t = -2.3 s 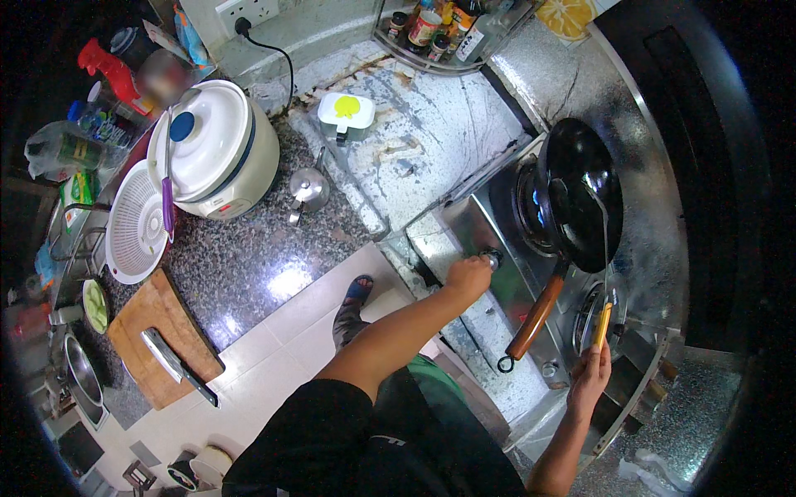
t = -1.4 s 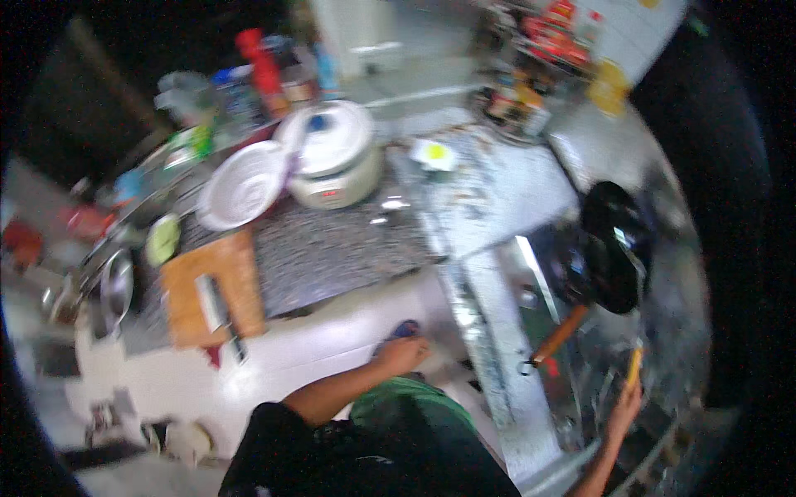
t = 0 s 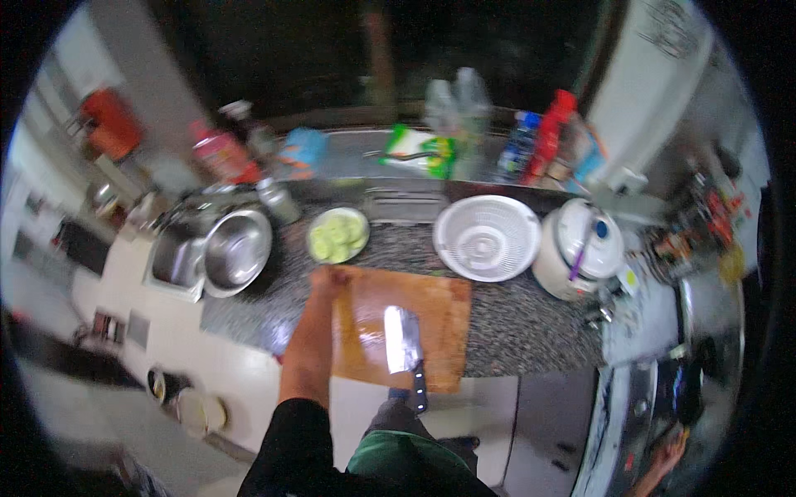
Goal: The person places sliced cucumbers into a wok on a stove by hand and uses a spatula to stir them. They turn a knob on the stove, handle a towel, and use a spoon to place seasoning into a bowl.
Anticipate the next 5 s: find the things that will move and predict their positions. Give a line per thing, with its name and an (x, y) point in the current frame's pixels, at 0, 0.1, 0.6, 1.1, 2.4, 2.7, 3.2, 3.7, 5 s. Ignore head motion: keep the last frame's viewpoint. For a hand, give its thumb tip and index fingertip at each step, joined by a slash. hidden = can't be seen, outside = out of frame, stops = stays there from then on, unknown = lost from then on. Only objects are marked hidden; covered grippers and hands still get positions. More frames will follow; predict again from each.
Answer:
metal spatula with yellow handle: (687, 410) (686, 408) (694, 418) (686, 431) (675, 436) (675, 425) (682, 437) (689, 442) (689, 442)
white plate of cucumber slices: (338, 235) (326, 237) (327, 233) (317, 232) (467, 339) (438, 351) (531, 388) (575, 379) (637, 386)
left hand: (309, 265)/(315, 266) (305, 257)/(312, 259) (317, 238)/(322, 243) (307, 239)/(311, 244) (429, 343)/(431, 344) (386, 357)/(390, 358) (466, 399)/(468, 386) (520, 389)/(521, 380) (588, 390)/(590, 379)
right hand: (680, 426)/(683, 419) (679, 425)/(681, 417) (670, 455)/(665, 457) (662, 464)/(659, 467) (657, 483)/(661, 482) (655, 483)/(661, 481) (667, 484)/(671, 483) (584, 430)/(599, 409) (685, 408)/(689, 405)

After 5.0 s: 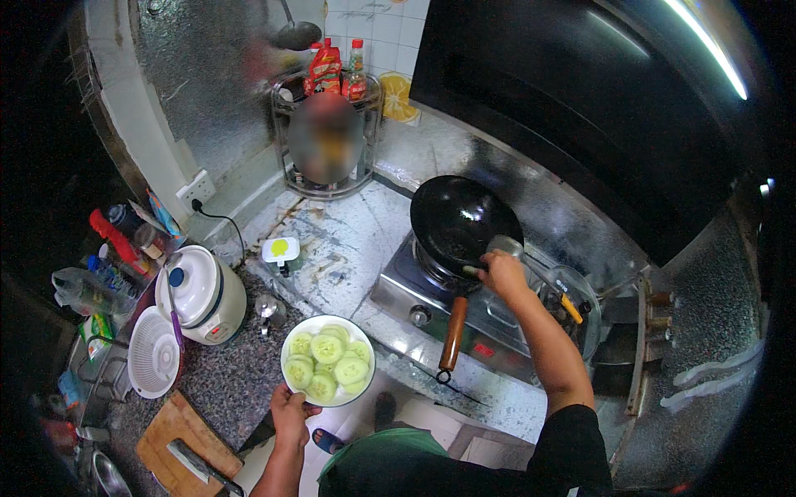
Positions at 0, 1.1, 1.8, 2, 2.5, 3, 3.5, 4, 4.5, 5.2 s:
white plate of cucumber slices: (327, 360) (336, 362) (340, 358) (338, 357) (344, 368) (351, 362) (342, 363) (343, 372) (359, 366) (387, 348)
cucumber slice: (473, 270) (453, 228) stops
cucumber slice: hidden (364, 366) (460, 240) stops
cucumber slice: hidden hidden hidden hidden (342, 360) (467, 262) (448, 243) stops
cucumber slice: hidden hidden hidden hidden hidden hidden hidden (324, 377) (365, 342) (386, 327)
left hand: (301, 395)/(299, 383) (310, 389)/(309, 378) (312, 389)/(310, 379) (312, 388)/(309, 377) (317, 395)/(314, 385) (321, 391)/(317, 382) (313, 394)/(311, 382) (313, 400)/(310, 389) (328, 392)/(324, 381) (354, 374)/(351, 364)
right hand: (481, 268)/(486, 259) (373, 378)/(374, 368) (485, 265)/(490, 255) (463, 305)/(469, 291) (350, 377)/(344, 345) (458, 276)/(470, 259) (461, 305)/(470, 285) (350, 382)/(354, 354) (393, 342)/(391, 333) (418, 333)/(414, 320)

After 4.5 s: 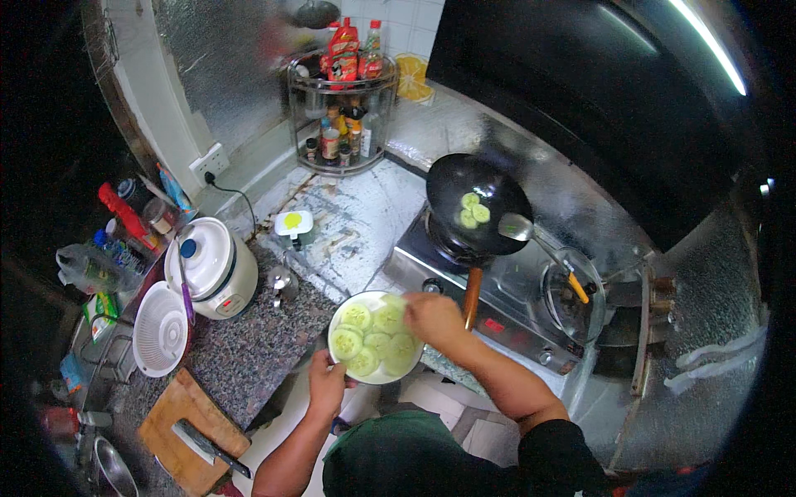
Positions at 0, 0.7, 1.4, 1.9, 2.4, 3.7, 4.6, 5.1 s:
metal spatula with yellow handle: (550, 255) (550, 255) (550, 255) (545, 253) (546, 246) (517, 246) (518, 252) (528, 244)
white plate of cucumber slices: (376, 337) (405, 319) (388, 327) (358, 334) (352, 345) (318, 354) (318, 341) (324, 335)
cucumber slice: (394, 302) (422, 286) (493, 239) (477, 225) stops
left hand: (344, 364)/(340, 353) (371, 345)/(368, 334) (354, 355)/(353, 344) (325, 366)/(323, 354) (320, 378)/(317, 365) (289, 385)/(286, 372) (290, 375)/(288, 362) (298, 371)/(294, 358)
right hand: (412, 312)/(410, 303) (439, 301)/(437, 287) (507, 248)/(508, 238) (575, 307)/(584, 292) (585, 286)/(591, 282) (555, 296)/(549, 302) (554, 302)/(544, 309) (556, 295)/(553, 302)

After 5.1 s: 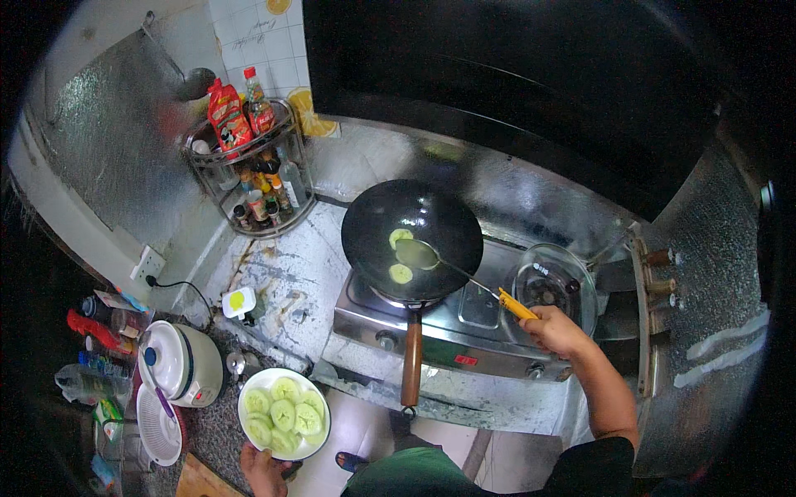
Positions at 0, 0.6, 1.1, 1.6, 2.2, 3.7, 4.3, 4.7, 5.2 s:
metal spatula with yellow handle: (470, 278) (461, 289) (460, 301) (492, 285) (526, 273) (490, 274) stops
white plate of cucumber slices: (284, 414) (278, 417) (273, 419) (274, 420) (271, 420) (323, 406) (314, 411) stops
cucumber slice: hidden hidden hidden hidden hidden (294, 422) (438, 217) (417, 241) (417, 241)
left hand: (267, 452)/(262, 439) (262, 453)/(257, 440) (257, 454)/(253, 442) (256, 456)/(251, 442) (255, 458)/(249, 445) (303, 440)/(297, 430) (297, 448)/(291, 438) (294, 448)/(288, 436) (294, 443)/(289, 431)
right hand: (522, 323)/(521, 330) (524, 344)/(527, 344) (521, 353)/(526, 334) (549, 341)/(554, 319) (575, 315)/(579, 306) (304, 443)/(280, 415) (448, 229)/(443, 206) (451, 206)/(442, 176) (343, 428)/(324, 405)

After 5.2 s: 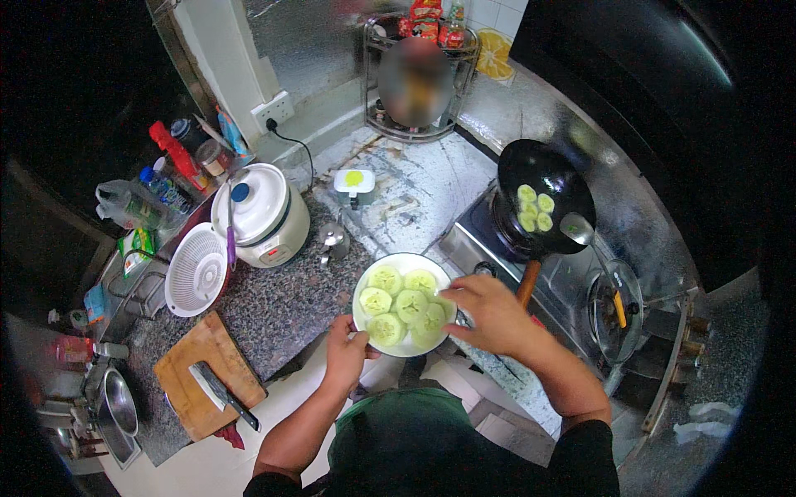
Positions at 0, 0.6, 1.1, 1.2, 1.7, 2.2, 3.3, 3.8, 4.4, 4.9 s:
metal spatula with yellow handle: (603, 266) (603, 266) (603, 266) (603, 266) (603, 266) (599, 264) (580, 245) (576, 240) (602, 252) (596, 278)
white plate of cucumber slices: (404, 304) (416, 310) (401, 313) (400, 314) (398, 309) (390, 317) (378, 319) (374, 319) (378, 318) (382, 315)
cucumber slice: hidden (399, 327) (524, 193) (509, 203) (529, 193) (529, 193) (529, 193) (519, 202) stops
left hand: (366, 334)/(364, 320) (376, 337)/(374, 324) (367, 345)/(365, 331) (367, 346)/(364, 333) (361, 338)/(359, 324) (351, 347)/(350, 333) (339, 349)/(338, 336) (335, 350)/(334, 336) (340, 348)/(338, 333) (346, 345)/(341, 331)
right hand: (453, 327)/(448, 297) (410, 345)/(399, 306) (522, 196)/(531, 192) (518, 192)/(527, 192) (568, 197)/(568, 196) (621, 315)/(629, 307) (600, 302)/(602, 300) (593, 299)/(595, 299) (620, 319)/(626, 308) (620, 331)/(625, 327)

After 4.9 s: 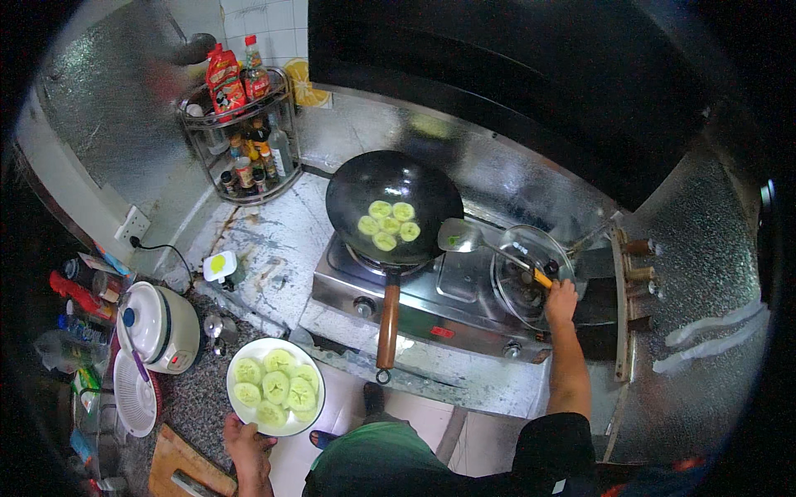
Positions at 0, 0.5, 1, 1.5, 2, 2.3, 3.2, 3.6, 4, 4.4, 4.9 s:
metal spatula with yellow handle: (501, 252) (490, 239) (477, 239) (477, 239) (477, 239) (477, 239) (495, 243) (492, 243) (478, 233) (444, 232) (438, 204)
white plate of cucumber slices: (275, 386) (274, 390) (283, 377) (287, 365) (290, 362) (288, 366) (286, 371) (290, 376) (281, 382) stops
cucumber slice: hidden hidden (300, 397) (312, 374) (419, 185) (398, 215) (398, 215) (398, 215) (398, 215) (393, 213) (393, 188)
left hand: (253, 424)/(247, 413) (255, 430)/(249, 415) (263, 417)/(259, 405) (268, 402)/(264, 390) (273, 403)/(269, 392) (273, 409)/(267, 398) (266, 412)/(262, 400) (265, 414)/(261, 400) (260, 420)/(255, 408) stops
right hand: (552, 291)/(556, 284) (546, 274)/(548, 269) (323, 407)/(309, 376) (315, 391)/(303, 351) (423, 199)/(412, 174) (409, 183)/(395, 166) (546, 296)/(550, 277) (545, 286)/(550, 278) (531, 293)/(541, 292) (506, 284)/(518, 282) (492, 261)/(503, 259)

